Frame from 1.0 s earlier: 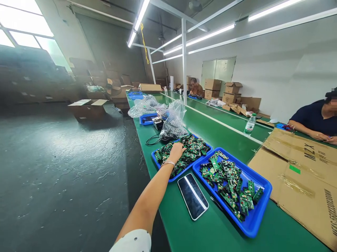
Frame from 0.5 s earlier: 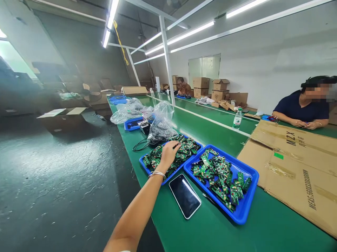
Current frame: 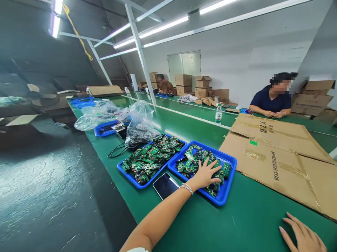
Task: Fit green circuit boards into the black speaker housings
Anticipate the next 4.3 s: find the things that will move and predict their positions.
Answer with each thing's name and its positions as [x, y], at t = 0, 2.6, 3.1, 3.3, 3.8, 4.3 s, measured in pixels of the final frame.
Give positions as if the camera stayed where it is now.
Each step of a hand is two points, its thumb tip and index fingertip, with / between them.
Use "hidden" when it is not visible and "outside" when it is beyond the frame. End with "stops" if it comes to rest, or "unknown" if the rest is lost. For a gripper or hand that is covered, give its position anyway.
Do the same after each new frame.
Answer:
small green circuit board: hidden hidden [168, 142] [168, 141] [163, 140] [202, 164]
left hand: [222, 182]/[223, 167] [174, 153]/[172, 148] [173, 151]/[171, 145] [172, 150]/[170, 145] [167, 145]/[165, 139] [202, 176]/[209, 163]

